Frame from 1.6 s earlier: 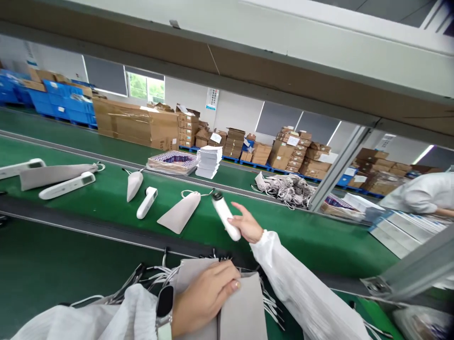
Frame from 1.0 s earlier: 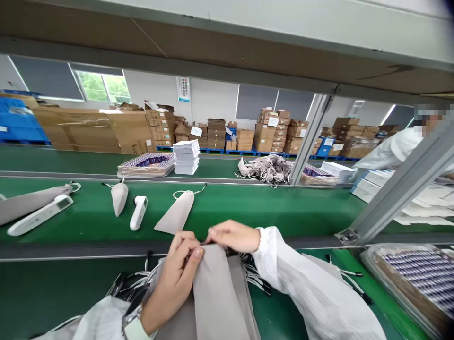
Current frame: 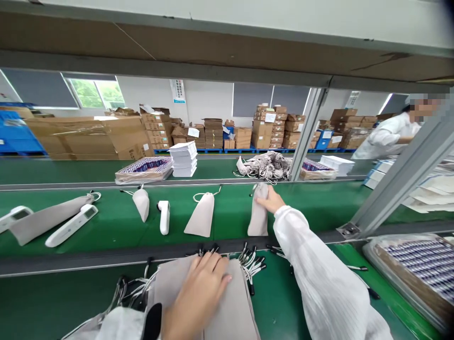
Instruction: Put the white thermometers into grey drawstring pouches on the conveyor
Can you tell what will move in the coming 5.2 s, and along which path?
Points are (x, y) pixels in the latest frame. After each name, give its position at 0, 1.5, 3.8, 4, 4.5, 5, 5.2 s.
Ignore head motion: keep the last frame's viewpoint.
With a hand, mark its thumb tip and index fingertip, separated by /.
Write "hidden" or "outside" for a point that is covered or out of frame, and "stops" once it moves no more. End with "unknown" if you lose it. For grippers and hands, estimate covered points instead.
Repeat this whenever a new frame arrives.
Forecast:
white thermometer: (164, 216) (230, 212) hidden hidden hidden hidden hidden
white thermometer: (72, 226) (72, 226) (195, 215) (218, 189) (227, 199) hidden hidden
grey drawstring pouch: (259, 211) (326, 213) stops
grey drawstring pouch: (231, 304) (243, 296) (264, 209) stops
grey drawstring pouch: hidden hidden (222, 314) (227, 308) (239, 283) (217, 263) (238, 274)
left hand: (226, 273)/(231, 263) (227, 234)/(222, 240) (208, 273)/(211, 281) (224, 248)/(217, 259) (223, 224)/(218, 235) (211, 221)/(207, 230) (221, 229)/(215, 251)
right hand: (256, 197)/(261, 187) (230, 201)/(227, 202) (200, 210)/(208, 196) (216, 195)/(228, 176) (225, 182)/(228, 172) (230, 189)/(231, 202) (245, 184)/(240, 196)

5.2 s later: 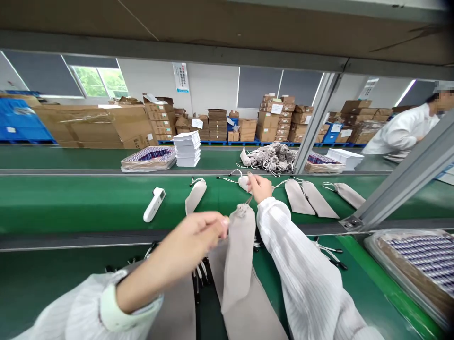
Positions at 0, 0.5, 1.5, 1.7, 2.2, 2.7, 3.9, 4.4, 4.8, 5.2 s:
white thermometer: (154, 204) (154, 204) (154, 204) (189, 198) (205, 183) (222, 171) hidden hidden hidden hidden
grey drawstring pouch: (239, 257) (226, 204) (302, 201) stops
grey drawstring pouch: (254, 314) (254, 314) (254, 314) (254, 314) (230, 282) (234, 264) hidden (261, 201) (303, 199) (303, 199)
grey drawstring pouch: hidden hidden hidden hidden hidden (237, 287) (237, 287) (237, 287) (237, 287) (231, 276)
left hand: (223, 214)/(217, 234) (211, 194)/(211, 186) unknown
right hand: (248, 174)/(243, 185) (227, 186)/(230, 171) (188, 222)/(182, 213) (196, 217)/(200, 212) (213, 188)/(212, 183) (222, 174)/(227, 158) (208, 239)/(196, 227) (262, 190)/(270, 184) (231, 212)/(227, 210) (233, 234)/(223, 222)

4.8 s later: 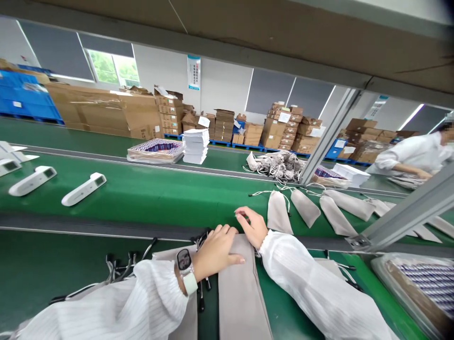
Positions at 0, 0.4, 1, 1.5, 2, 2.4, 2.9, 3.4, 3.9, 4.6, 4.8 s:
white thermometer: (84, 189) (84, 189) (84, 189) (84, 189) (84, 189) (84, 189) (84, 189) (84, 189) (84, 189) (235, 191) (282, 195)
grey drawstring pouch: (241, 291) (241, 286) (243, 289) (244, 289) (246, 289) (247, 289) (248, 289) (246, 290) (247, 294) (249, 291) (261, 287)
left hand: (245, 260)/(240, 239) (238, 246)/(237, 236) (237, 242)/(237, 238) (237, 243)/(236, 242) (238, 243)/(237, 243) (237, 243)/(240, 240) (234, 241)/(239, 242) (234, 240)/(237, 243) (252, 263)/(254, 263) (247, 244)/(250, 252) (244, 235)/(247, 243)
right hand: (239, 216)/(235, 214) (239, 240)/(231, 226) (241, 237)/(238, 235) (239, 238)/(237, 238) (239, 239)/(239, 241) (239, 238)/(238, 240) (238, 236)/(235, 241) (237, 236)/(233, 241) (203, 204)/(191, 195) (235, 198)/(241, 174) (255, 200)/(260, 173)

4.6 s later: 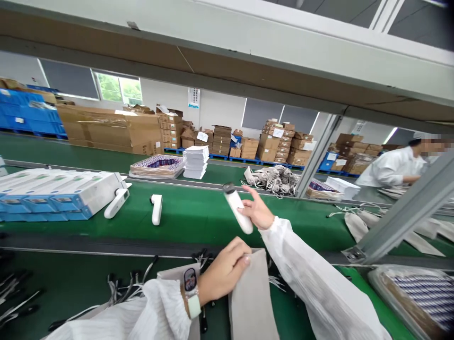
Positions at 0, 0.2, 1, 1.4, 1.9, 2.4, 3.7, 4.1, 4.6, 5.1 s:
white thermometer: (238, 209) (263, 214) hidden hidden hidden hidden hidden hidden hidden hidden
white thermometer: (156, 209) (156, 209) (156, 209) (156, 209) (156, 209) (233, 217) (265, 243) hidden hidden hidden
grey drawstring pouch: (253, 298) (263, 293) (278, 288) (272, 219) (320, 230) stops
grey drawstring pouch: hidden hidden (245, 313) (245, 313) (245, 313) (245, 313) (238, 317) (268, 290) (273, 227) (270, 213)
grey drawstring pouch: hidden hidden hidden hidden hidden hidden (269, 337) (269, 337) (269, 337) (266, 320)
left hand: (249, 257)/(252, 266) (245, 249)/(248, 256) (243, 233)/(246, 254) (252, 285)/(256, 267) (237, 279)/(234, 275) (231, 270)/(235, 266) (241, 241)/(237, 247) (241, 245)/(228, 261) (251, 273)/(254, 258) (241, 268)/(240, 267)
right hand: (236, 213)/(240, 190) (254, 214)/(258, 189) (255, 222)/(240, 228) (264, 205)/(271, 198) (224, 214)/(225, 206) (228, 215)/(229, 206) (239, 226)/(235, 243) (269, 204)/(262, 214) (286, 202)/(283, 196) (273, 211)/(271, 202)

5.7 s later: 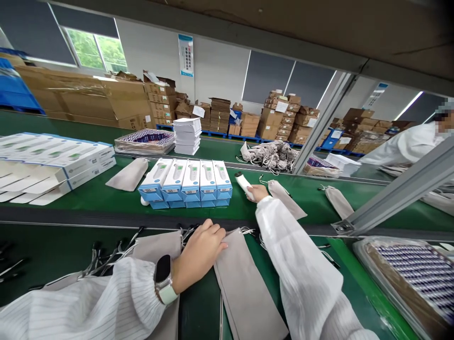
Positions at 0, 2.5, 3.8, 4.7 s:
white thermometer: (144, 200) (144, 200) (230, 188) (222, 197)
grey drawstring pouch: hidden (266, 264) (244, 302) (213, 266)
left hand: (229, 243)/(222, 247) (253, 310)/(266, 272) (231, 243)/(230, 245) (216, 211)/(217, 216)

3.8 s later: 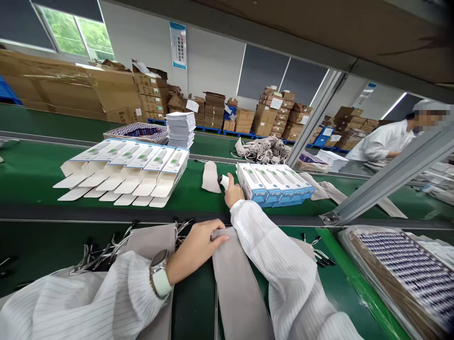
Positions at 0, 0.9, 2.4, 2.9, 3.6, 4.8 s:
white thermometer: (225, 182) (217, 190) hidden hidden hidden hidden
grey drawstring pouch: (238, 286) (209, 254) (277, 180) (283, 184) (302, 193) (302, 193)
grey drawstring pouch: (151, 244) (151, 244) (207, 274) (213, 284) (220, 279) (223, 281)
left hand: (226, 234)/(224, 236) (212, 204)/(212, 208) (206, 269)/(217, 243) (210, 246)/(214, 236) (210, 254)/(201, 242) (218, 231)/(215, 232)
right hand: (228, 189)/(230, 173) (229, 164)/(223, 177) (271, 184)/(282, 181) (261, 172)/(267, 159) (213, 249)/(217, 244) (219, 229)/(228, 236)

